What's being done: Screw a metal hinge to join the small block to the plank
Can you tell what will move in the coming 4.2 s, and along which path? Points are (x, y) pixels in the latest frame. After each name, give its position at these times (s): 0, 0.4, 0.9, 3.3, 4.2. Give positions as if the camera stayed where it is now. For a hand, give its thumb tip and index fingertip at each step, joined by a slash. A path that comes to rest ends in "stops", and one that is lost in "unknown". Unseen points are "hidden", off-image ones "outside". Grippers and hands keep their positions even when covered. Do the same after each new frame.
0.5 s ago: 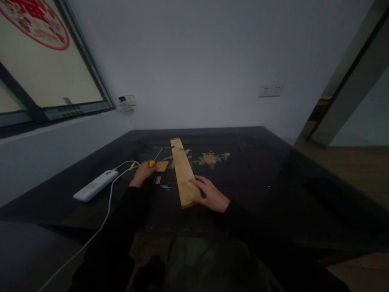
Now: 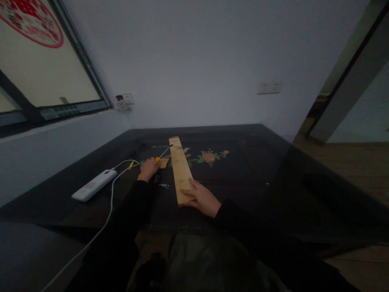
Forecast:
left hand: (161, 163)/(156, 162) (158, 159)/(153, 159) (156, 159)/(154, 158) (225, 177)/(233, 179) (230, 183)/(236, 192)
right hand: (184, 206)/(181, 190) (184, 206)/(181, 190) (184, 206)/(181, 191) (207, 189)/(199, 180) (212, 198)/(203, 188)

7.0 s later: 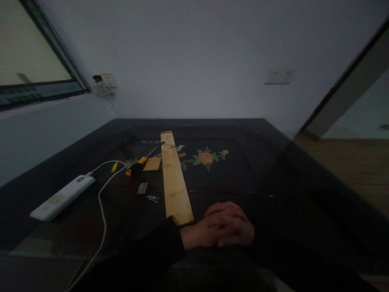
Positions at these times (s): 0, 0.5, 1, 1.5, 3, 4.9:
long wooden plank: (173, 173) (173, 173) (173, 173) (173, 173) (173, 173) (187, 179)
left hand: (229, 212)/(238, 221) (233, 218)/(240, 225) (238, 222)/(246, 223) (237, 217)/(244, 220) (239, 215)/(243, 204) (183, 170)/(183, 167)
right hand: (216, 250)/(204, 228) (214, 243)/(202, 224) (211, 240)/(203, 220) (211, 235)/(204, 218) (210, 232)/(202, 207) (189, 181)/(189, 170)

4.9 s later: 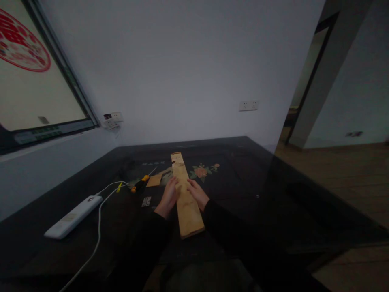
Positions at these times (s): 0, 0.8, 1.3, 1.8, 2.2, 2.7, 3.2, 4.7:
long wooden plank: (184, 188) (213, 191) stops
yellow and black screwdriver: (145, 179) (145, 179) (145, 179) (145, 179) (145, 179) (145, 179) (145, 179) (209, 175)
left hand: (180, 180)/(180, 178) (209, 186)/(207, 179) (208, 188)/(206, 179) (209, 191)/(207, 177) (208, 190)/(207, 178) (208, 189)/(207, 178) (140, 179)/(142, 173) (208, 187)/(206, 178)
right hand: (186, 188)/(185, 180) (216, 195)/(215, 185) (214, 190)/(215, 181) (215, 191)/(215, 181) (215, 191)/(215, 182) (216, 190)/(215, 181) (218, 190)/(217, 182) (209, 179)/(208, 176)

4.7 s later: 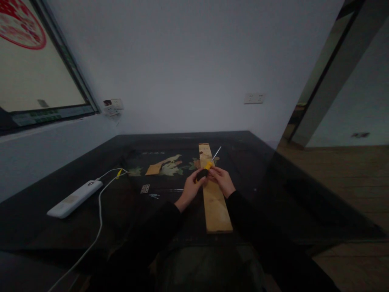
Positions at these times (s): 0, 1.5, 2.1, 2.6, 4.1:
yellow and black screwdriver: (208, 166) (236, 169) (234, 171) stops
small square wooden block: (154, 169) (155, 170) (182, 166) (184, 161) (183, 162)
left hand: (206, 178)/(205, 169) (157, 175)/(156, 172) (185, 172)/(184, 171) (186, 165)/(184, 158) (146, 193)/(150, 186)
right hand: (208, 171)/(208, 167) (236, 173)/(232, 169) (236, 174)/(231, 172) (233, 176)/(233, 171) (156, 198)/(153, 196)

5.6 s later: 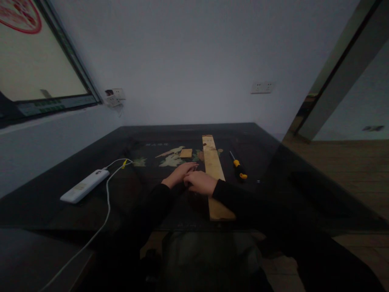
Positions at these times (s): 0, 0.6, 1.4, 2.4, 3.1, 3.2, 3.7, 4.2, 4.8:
metal hinge: (194, 169) (194, 167) (194, 165) (207, 163) (208, 164) (208, 165) (208, 164) (201, 162) (206, 165)
left hand: (193, 171)/(199, 166) (192, 165)/(194, 162) (197, 170)/(195, 163) (207, 167)/(208, 164) (207, 166)/(207, 162) (208, 166)/(207, 163) (209, 168)/(207, 165) (204, 162)/(202, 164) (208, 163)/(209, 164)
right hand: (191, 187)/(187, 186) (210, 163)/(210, 163) (211, 165)/(209, 165) (207, 164)/(211, 167) (209, 162)/(210, 165) (209, 162)/(209, 165) (209, 162)/(212, 166) (216, 156)/(216, 159) (217, 158)/(215, 160)

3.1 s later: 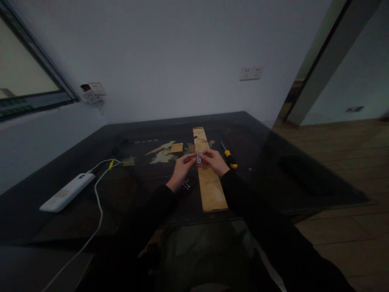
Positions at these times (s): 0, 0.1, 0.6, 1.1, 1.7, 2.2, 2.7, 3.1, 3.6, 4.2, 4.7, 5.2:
long wooden plank: (205, 165) (205, 165) (205, 165) (205, 165) (206, 165) (208, 172) stops
metal hinge: (198, 157) (198, 158) (199, 157) (191, 155) (197, 158) (197, 165) (197, 163) stops
left hand: (197, 159)/(197, 155) (198, 159)/(198, 156) (199, 161)/(197, 158) (194, 155)/(193, 157) (199, 156)/(199, 157) (200, 165)/(197, 166) unknown
right hand: (198, 154)/(200, 157) (198, 155)/(199, 158) (199, 155)/(203, 159) (206, 148)/(206, 152) (208, 151)/(206, 152) (205, 163)/(205, 164) (208, 162)/(207, 161) (201, 159)/(202, 162) (200, 158)/(200, 162) (200, 161)/(201, 163) (209, 159)/(211, 155) (207, 160)/(208, 158)

